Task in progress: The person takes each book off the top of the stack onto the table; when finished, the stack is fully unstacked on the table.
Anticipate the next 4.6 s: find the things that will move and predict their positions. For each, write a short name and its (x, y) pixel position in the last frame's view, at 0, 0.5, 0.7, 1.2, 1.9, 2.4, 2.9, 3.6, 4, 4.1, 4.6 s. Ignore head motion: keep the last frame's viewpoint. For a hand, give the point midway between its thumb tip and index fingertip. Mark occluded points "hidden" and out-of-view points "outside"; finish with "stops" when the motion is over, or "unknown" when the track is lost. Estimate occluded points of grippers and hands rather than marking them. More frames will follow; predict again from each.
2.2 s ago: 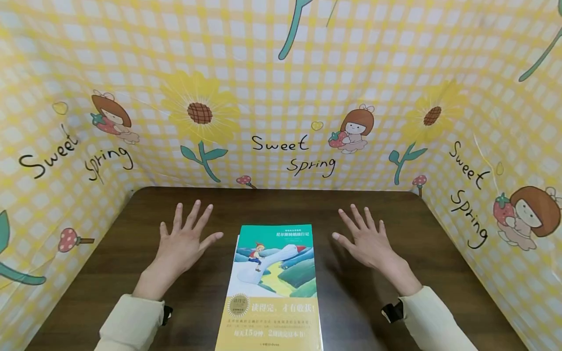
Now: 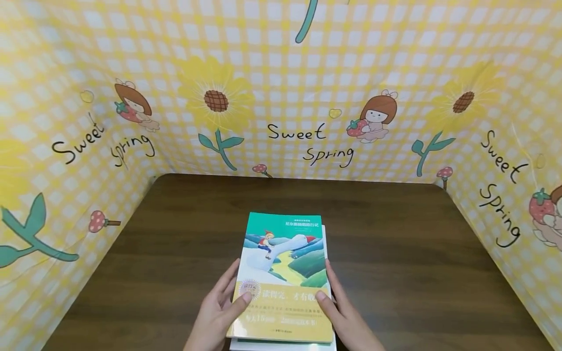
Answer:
green and yellow book with goose cover: (283, 270) (228, 238) (206, 220) (183, 215) (179, 207) (187, 202) stops
white-bordered green book with butterfly cover: hidden (285, 283) (285, 283) (285, 283) (285, 283) (285, 283) (285, 283) (285, 277) (284, 277) (284, 277) (272, 279)
left hand: (239, 273) (184, 250) (162, 230) (144, 215) (145, 208) (192, 221) (245, 278) (244, 270) (242, 271) (242, 270) (228, 273)
right hand: (312, 272) (313, 273) (312, 272) (311, 274) (312, 274) (314, 273) (315, 270) (313, 270) (312, 271) (311, 271) (304, 283)

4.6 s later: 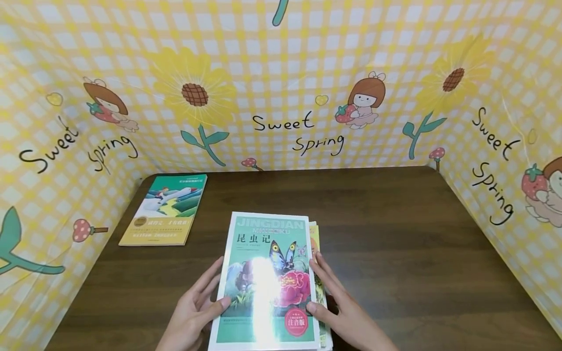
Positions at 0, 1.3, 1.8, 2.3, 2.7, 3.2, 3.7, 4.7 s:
white-bordered green book with butterfly cover: (267, 276) (241, 257) (245, 251) (242, 232) (234, 194) (227, 185) (230, 199) (237, 197)
left hand: (220, 274) (192, 263) (202, 256) (195, 236) (187, 195) (186, 186) (197, 198) (220, 219)

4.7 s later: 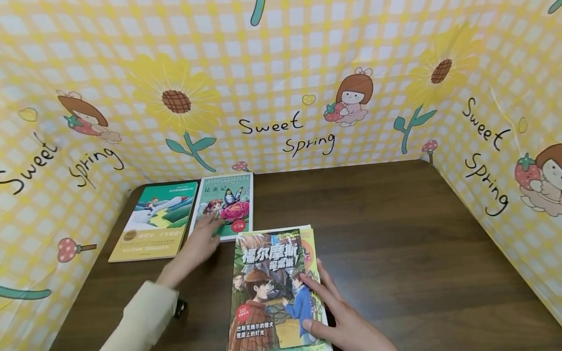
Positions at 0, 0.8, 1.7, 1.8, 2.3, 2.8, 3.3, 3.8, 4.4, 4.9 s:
Sherlock Holmes book with cartoon detectives: (270, 288) (271, 286) (275, 284) (275, 284) (275, 284) (273, 281) (238, 256) (251, 195) (276, 198) (279, 206)
left hand: (211, 227) (233, 292) (231, 292) (233, 292) (235, 293) (231, 290) (196, 266) (217, 202) (247, 195) (252, 208)

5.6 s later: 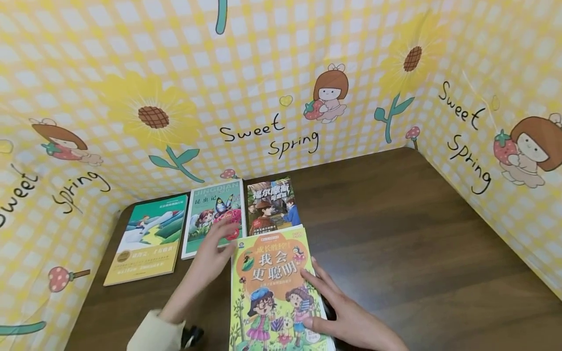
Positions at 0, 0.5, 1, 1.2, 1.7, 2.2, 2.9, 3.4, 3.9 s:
yellow-orange book with two cartoon girls: (277, 289) (277, 289) (272, 290) (271, 291) (275, 292) (276, 291) (282, 292) (285, 291) (288, 291)
left hand: (230, 232) (237, 297) (239, 300) (239, 300) (240, 302) (237, 302) (240, 303) (241, 307) (244, 309)
right hand: (295, 290) (294, 289) (292, 289) (292, 289) (296, 289) (297, 288) (301, 288) (301, 279) (304, 278)

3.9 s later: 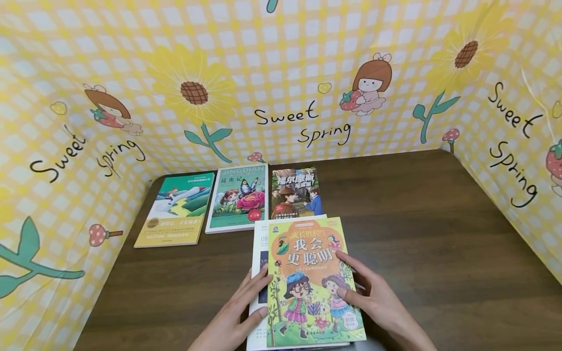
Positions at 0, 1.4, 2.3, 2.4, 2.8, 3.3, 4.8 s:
yellow-orange book with two cartoon girls: (312, 277) (318, 275) (362, 275) (365, 272) (377, 263) (379, 262) (398, 225)
right hand: (325, 268) (332, 268) (379, 265) (382, 263) (396, 255) (398, 254) (414, 214)

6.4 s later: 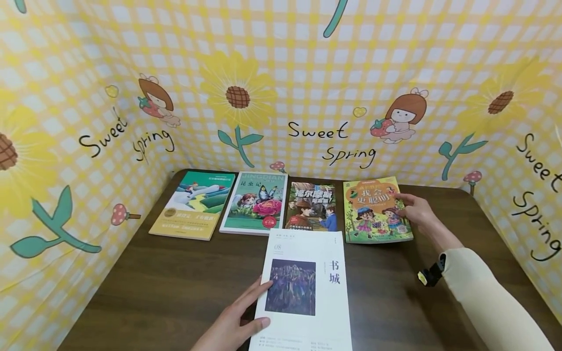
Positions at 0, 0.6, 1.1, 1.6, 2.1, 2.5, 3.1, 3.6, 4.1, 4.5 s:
white magazine with dark blue picture: (303, 291) (303, 291) (303, 291) (310, 289) (323, 293) (337, 291) (380, 276) (425, 242) (426, 238) (436, 231)
right hand: (386, 202) (367, 227) (330, 266) (333, 270) (344, 270) (360, 266) (402, 255) (450, 224) (449, 219) (460, 213)

